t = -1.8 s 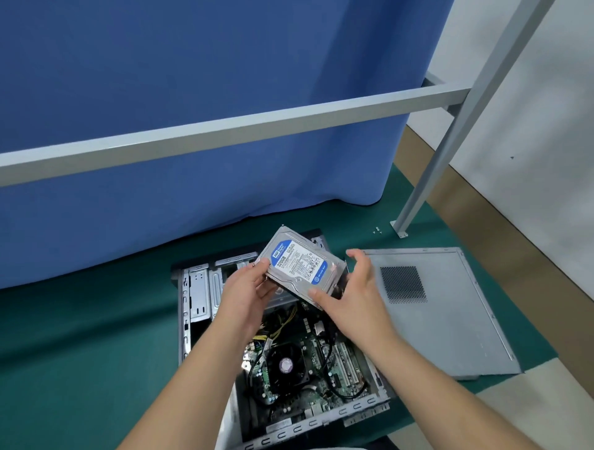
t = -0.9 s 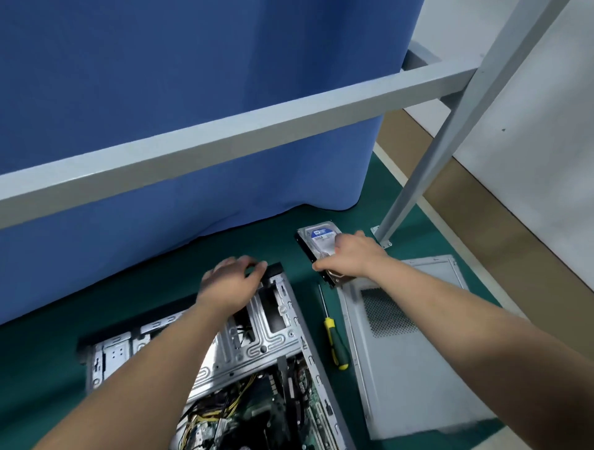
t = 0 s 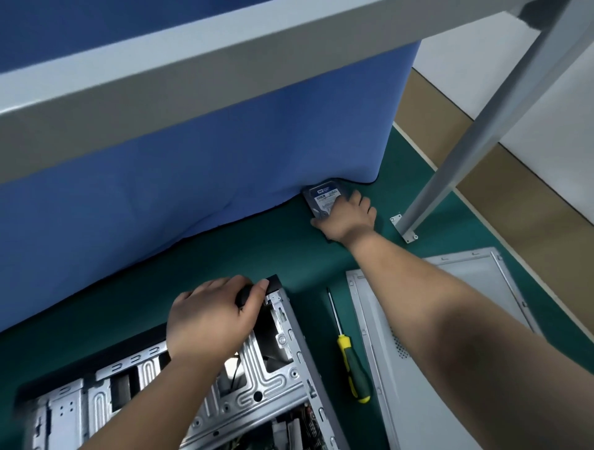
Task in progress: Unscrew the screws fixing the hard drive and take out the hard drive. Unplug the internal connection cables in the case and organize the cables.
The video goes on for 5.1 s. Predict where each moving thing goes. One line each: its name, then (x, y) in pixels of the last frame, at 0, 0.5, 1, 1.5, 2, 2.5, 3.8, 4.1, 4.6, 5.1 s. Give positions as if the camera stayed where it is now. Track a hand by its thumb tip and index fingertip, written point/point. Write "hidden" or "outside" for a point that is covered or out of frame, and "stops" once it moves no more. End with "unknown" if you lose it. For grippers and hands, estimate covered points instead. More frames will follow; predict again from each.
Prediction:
black SATA cable with white tag: hidden hidden outside (242, 372) (278, 415) (271, 398) (270, 383) stops
left hand: (258, 281)/(248, 292) (258, 304)/(252, 277) outside/(250, 438) outside/(196, 421) outside/(297, 437) (288, 444)/(289, 435) (294, 410)/(291, 389) (293, 409)/(287, 390) stops
right hand: (312, 222)/(338, 210) (324, 360)/(319, 348) outside (234, 404)/(243, 376) (258, 433)/(265, 419) (255, 411)/(252, 380) (231, 384)/(206, 353) stops

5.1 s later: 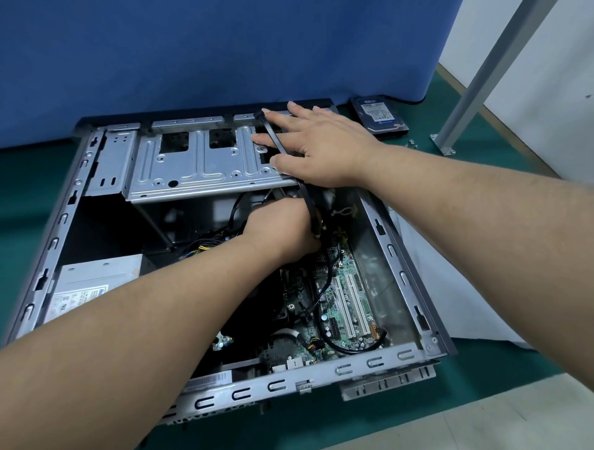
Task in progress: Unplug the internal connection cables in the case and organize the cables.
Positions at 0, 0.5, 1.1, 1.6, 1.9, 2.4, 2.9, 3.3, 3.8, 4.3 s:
black SATA cable with white tag: (305, 191) (303, 184) (277, 111) (175, 69) (172, 60) (198, 89) (201, 120) (192, 113) (196, 120) (203, 134)
left hand: (319, 236)/(315, 224) (322, 246)/(310, 240) (269, 202)/(278, 201) (259, 149)/(270, 155) (267, 136)/(271, 157) (232, 102)/(239, 138) (172, 72)/(201, 102) (161, 63)/(184, 86) (144, 21)/(184, 80) (173, 60)/(189, 78)
right hand: (274, 155)/(254, 134) (279, 147)/(262, 130) (308, 80)/(292, 95) (284, 149)/(267, 123) (297, 146)/(271, 122) (275, 162)/(273, 150) (262, 171)/(261, 166) (240, 177)/(260, 127) (251, 175)/(277, 136) (262, 190)/(266, 180)

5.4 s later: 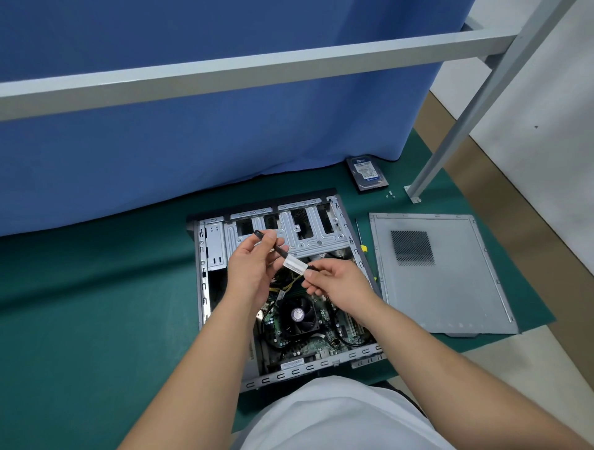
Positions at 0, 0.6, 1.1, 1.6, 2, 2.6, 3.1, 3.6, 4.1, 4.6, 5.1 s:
black SATA cable with white tag: (281, 252) (297, 240) (355, 182) (342, 172) stops
black power cable with black connectors: hidden hidden hidden hidden hidden hidden (329, 306) (326, 291) (276, 245) (160, 218) (165, 281)
left hand: (274, 233)/(275, 235) (295, 222)/(295, 226) (291, 203)/(283, 189) (286, 209)/(279, 196) (288, 209)/(280, 195) (277, 277)/(278, 256) (267, 305)/(268, 292) (294, 315)/(295, 314) (275, 258)/(283, 268) (167, 231)/(178, 228) (172, 274)/(179, 280)
right hand: (305, 274)/(301, 270) (319, 264)/(316, 269) (365, 200)/(366, 213) (348, 190)/(354, 193) (355, 203)/(355, 202) (348, 296)/(343, 293) (355, 320)/(342, 320) (324, 294)/(323, 290) (282, 235)/(274, 227) (322, 259)/(315, 232) (343, 282)/(336, 245)

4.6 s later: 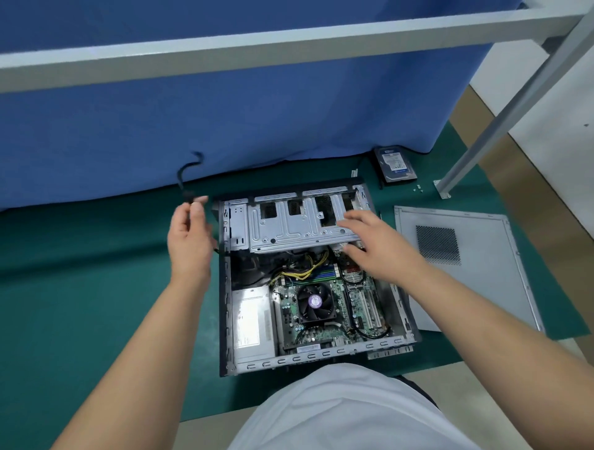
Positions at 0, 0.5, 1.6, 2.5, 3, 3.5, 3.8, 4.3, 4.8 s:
black power cable with black connectors: (188, 195) (187, 258) (192, 246) stops
black cable with orange connector: (356, 329) (356, 329) (356, 329) (364, 338) (366, 338) (368, 336) (369, 337) (365, 334) (365, 334)
left hand: (195, 208)/(205, 205) (195, 252)/(202, 258) (303, 292)/(302, 287) (389, 329)/(380, 329) (382, 323)/(379, 326) (379, 319)/(382, 322) (388, 319)/(387, 323) (358, 296)/(361, 295) (286, 270)/(289, 244)
right hand: (345, 247)/(339, 220) (364, 273)/(359, 234) (342, 250)/(334, 225) (343, 251)/(333, 223) (344, 252)/(335, 223) (344, 252)/(335, 223) (344, 250)/(334, 223) (351, 242)/(336, 223) (351, 241)/(345, 218)

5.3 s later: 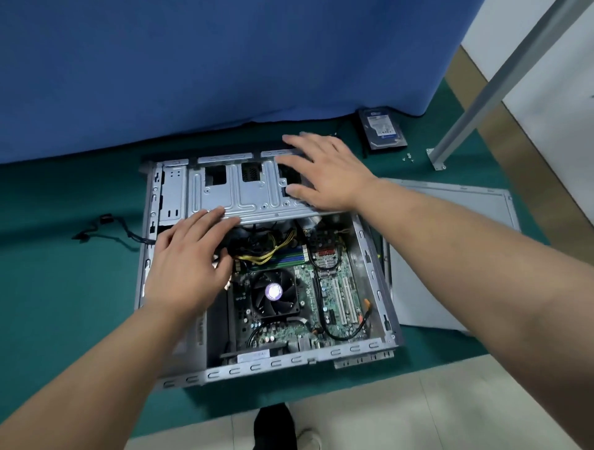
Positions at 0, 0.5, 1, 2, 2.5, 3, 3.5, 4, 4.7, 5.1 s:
left hand: (223, 253)/(232, 217) (272, 274)/(283, 257) (343, 246)/(337, 242) (340, 240)/(330, 241) (339, 239)/(331, 241) (343, 236)/(335, 237) (316, 231)/(323, 223) (327, 231)/(332, 226) (332, 229)/(335, 221) (330, 228)/(333, 216)

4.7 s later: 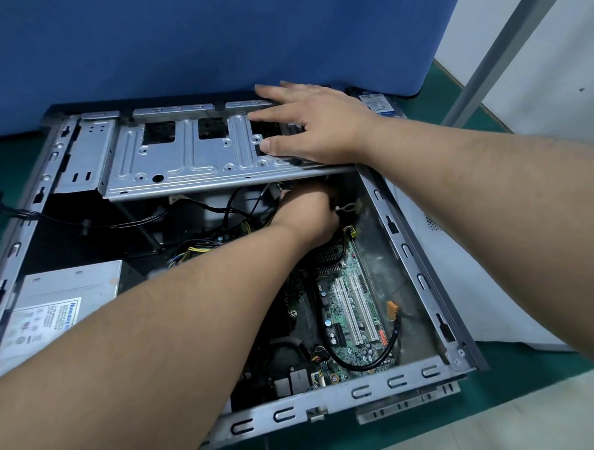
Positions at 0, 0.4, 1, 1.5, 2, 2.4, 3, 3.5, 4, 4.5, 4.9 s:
left hand: (329, 212)/(332, 204) (326, 212)/(328, 199) (324, 211)/(326, 203) (324, 208)/(325, 194) (323, 219)/(328, 217) (298, 231)/(316, 222) (174, 235)/(198, 216) (174, 240)/(190, 241) (123, 238)/(138, 202) (50, 234)/(45, 217) (81, 226)/(97, 183)
right hand: (260, 141)/(249, 114) (260, 141)/(249, 114) (260, 140)/(249, 114) (260, 141)/(249, 114) (261, 141)/(251, 114) (262, 140)/(253, 117) (269, 143)/(261, 125) (309, 198)/(294, 148) (320, 211)/(300, 157) (317, 214)/(299, 158) (177, 272)/(152, 248)

